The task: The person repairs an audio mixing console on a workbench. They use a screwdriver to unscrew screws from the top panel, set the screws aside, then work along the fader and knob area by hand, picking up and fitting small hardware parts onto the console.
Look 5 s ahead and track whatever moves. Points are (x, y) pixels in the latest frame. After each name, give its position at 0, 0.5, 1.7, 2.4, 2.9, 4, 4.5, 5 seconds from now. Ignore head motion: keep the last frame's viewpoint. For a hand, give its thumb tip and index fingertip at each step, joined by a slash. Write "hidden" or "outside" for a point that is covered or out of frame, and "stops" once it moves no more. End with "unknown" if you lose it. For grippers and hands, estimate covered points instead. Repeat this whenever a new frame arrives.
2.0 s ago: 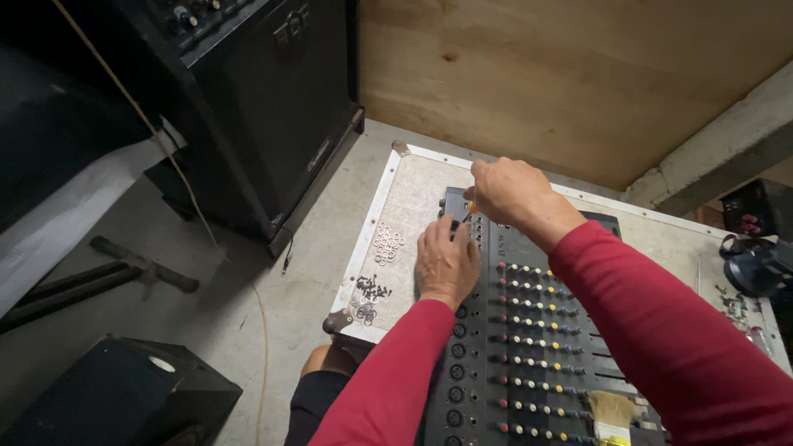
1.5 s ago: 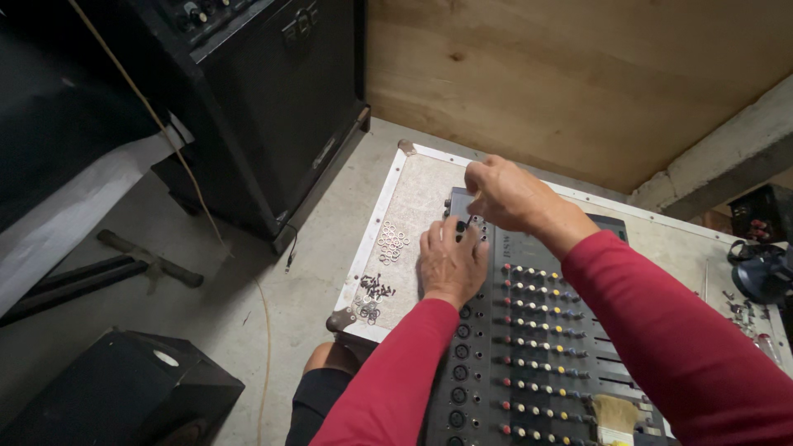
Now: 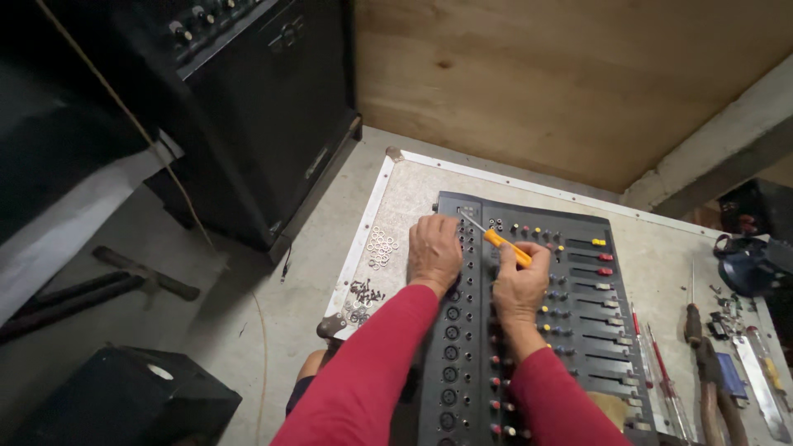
left hand: (455, 236)/(456, 223) (454, 226)/(464, 217) (461, 215)/(456, 206) (446, 223)/(446, 223) (454, 219)/(448, 218) (458, 220)/(453, 219) (446, 222)/(444, 227) (452, 221)/(453, 219)

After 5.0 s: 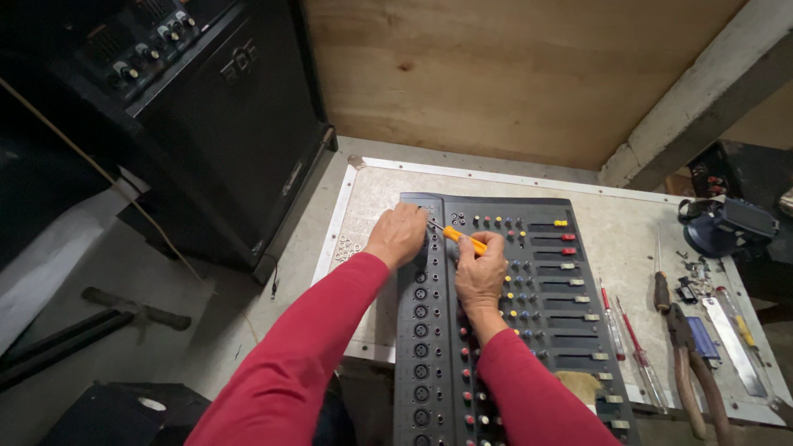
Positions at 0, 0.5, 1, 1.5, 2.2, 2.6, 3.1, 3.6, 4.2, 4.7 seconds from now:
orange-handled screwdriver: (455, 235) (454, 235) (454, 234) (453, 235) (452, 235) (456, 235) (459, 241) (455, 216) (438, 220) (437, 213)
left hand: (422, 220)/(424, 218) (424, 221)/(423, 220) (426, 219)/(416, 218) (420, 220)/(418, 219) (416, 219)/(416, 218) (394, 211)/(395, 212) (404, 242)/(397, 236) (411, 255)/(402, 247) stops
right hand: (465, 235)/(475, 239) (465, 236)/(476, 239) (464, 236)/(476, 240) (465, 235)/(476, 239) (463, 236)/(474, 239) (468, 236)/(476, 239) (473, 237)/(487, 238) (472, 201)/(482, 203) (441, 200)/(453, 197) (439, 193)/(452, 189)

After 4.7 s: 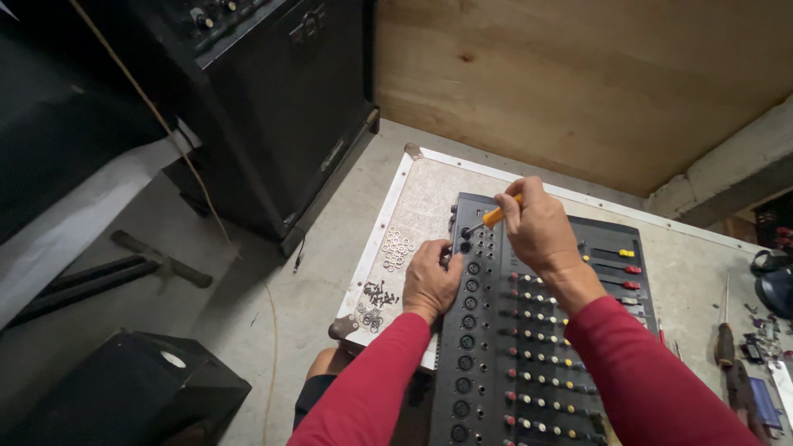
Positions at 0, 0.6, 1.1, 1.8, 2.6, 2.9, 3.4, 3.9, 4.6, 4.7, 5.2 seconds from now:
orange-handled screwdriver: (493, 217) (498, 215) (495, 214) (489, 219) (501, 223) (506, 240) (505, 282) (537, 342) (551, 358) stops
left hand: (458, 254)/(449, 245) (458, 255)/(449, 246) (457, 254)/(448, 245) (457, 254)/(449, 247) (462, 245)/(449, 232) (459, 265)/(448, 239) (444, 274)/(445, 260) (394, 255)/(395, 245) (397, 269)/(411, 258) (399, 268)/(411, 258) (405, 272)/(413, 266)
right hand: (500, 196)/(513, 194) (505, 189)/(518, 189) (502, 191)/(514, 189) (494, 200)/(508, 197) (511, 200)/(527, 198) (527, 219)/(539, 219) (537, 266)/(545, 270) (588, 347)/(575, 344) (605, 371)/(589, 368) (605, 367)/(588, 365) (608, 374)/(594, 369)

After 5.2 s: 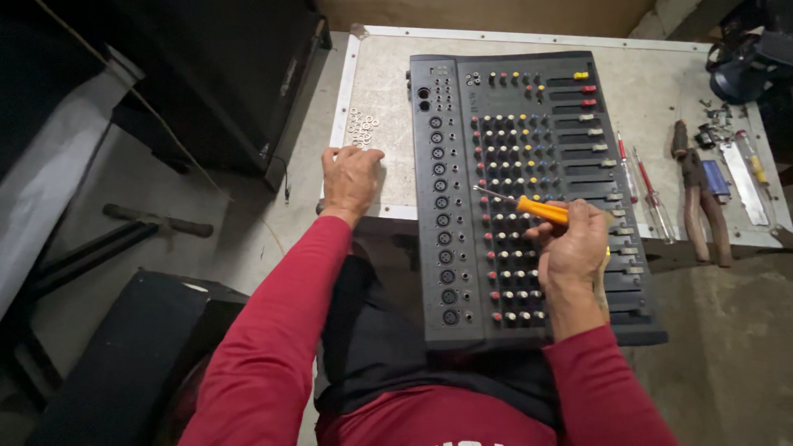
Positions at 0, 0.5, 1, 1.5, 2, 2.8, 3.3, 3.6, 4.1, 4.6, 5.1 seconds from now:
orange-handled screwdriver: (530, 206) (572, 211) (663, 277) (633, 289) (481, 241) (436, 215) (456, 216) (528, 237) (527, 217) (555, 187) (581, 160)
wooden paintbrush: (603, 265) (603, 265) (603, 265) (603, 265) (603, 265) (603, 265) (603, 265) (588, 257) (628, 249) (673, 138) (666, 123)
audio mixing console: (520, 188) (520, 188) (520, 188) (520, 188) (520, 188) (497, 204) (501, 191) stops
left hand: (378, 160)/(385, 153) (401, 178)/(402, 164) (516, 304)/(521, 288) (527, 304)/(526, 290) (490, 239)/(491, 255) (444, 221)/(423, 221) (465, 218)/(446, 219) (535, 244)/(513, 246) (535, 223)/(512, 223) (605, 145)/(591, 141) (606, 137)/(593, 136)
right hand: (582, 202)/(570, 203) (625, 220)/(614, 220) (661, 303)/(675, 303) (619, 317)/(614, 302) (560, 296)/(570, 286) (621, 300)/(618, 303) (570, 300)/(592, 290) (551, 290)/(569, 281) (568, 283)/(592, 277) (625, 164)/(637, 161) (619, 153)/(614, 159)

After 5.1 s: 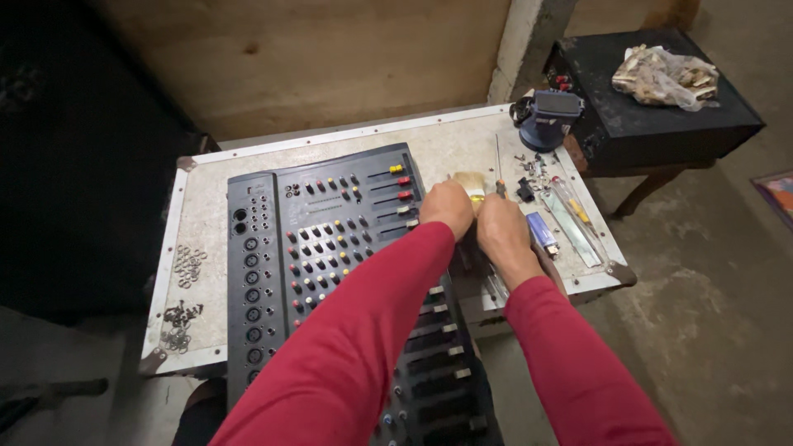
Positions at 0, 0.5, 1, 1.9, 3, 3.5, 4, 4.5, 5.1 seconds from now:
orange-handled screwdriver: (432, 233) (452, 200) stops
wooden paintbrush: (473, 195) (468, 198) (455, 173) stops
rusty pliers: (551, 266) (551, 266) (551, 266) (551, 266) (551, 266) (551, 266) (551, 266) (551, 266) (542, 244)
left hand: (468, 196)/(459, 197) (469, 225)/(457, 215) (459, 299)/(452, 285) (451, 233)/(453, 225) (459, 255)/(451, 228) (455, 411)/(456, 386) (468, 417)/(465, 384) (473, 418)/(468, 380) (483, 408)/(475, 360)
right hand: (485, 207)/(485, 212) (486, 220)/(495, 211) (459, 240)/(473, 216) (501, 311)/(504, 267) (494, 281)/(504, 259) (490, 420)/(510, 406) (490, 409)/(514, 403) (490, 411)/(514, 403) (547, 285)/(580, 273)

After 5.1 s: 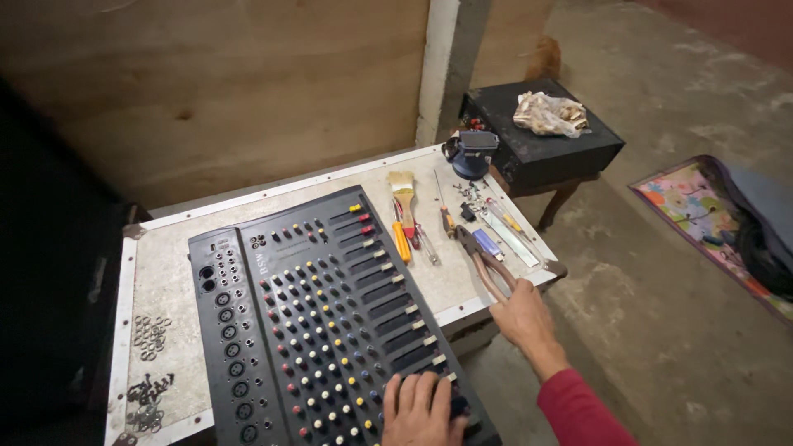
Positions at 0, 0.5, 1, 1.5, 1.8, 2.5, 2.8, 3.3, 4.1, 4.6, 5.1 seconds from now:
rusty pliers: (482, 259) (462, 200) (436, 183) (434, 193) stops
left hand: (460, 425)/(444, 380) (467, 410)/(452, 370) (447, 384)/(443, 376) (450, 385)/(444, 352) (447, 365)/(447, 349) (454, 381)/(461, 365) (456, 380)/(462, 362) (479, 428)/(480, 426) (477, 428)/(474, 423) (480, 427)/(478, 422) (482, 369)/(482, 357)
right hand: (493, 297)/(517, 282) (469, 243)/(484, 241) (430, 202)/(453, 198) (422, 194)/(445, 194) (464, 312)/(476, 303) (469, 414)/(486, 401) (470, 413)/(487, 399) (495, 421)/(499, 410) (495, 410)/(499, 409) (493, 409)/(495, 404) (504, 353)/(502, 349)

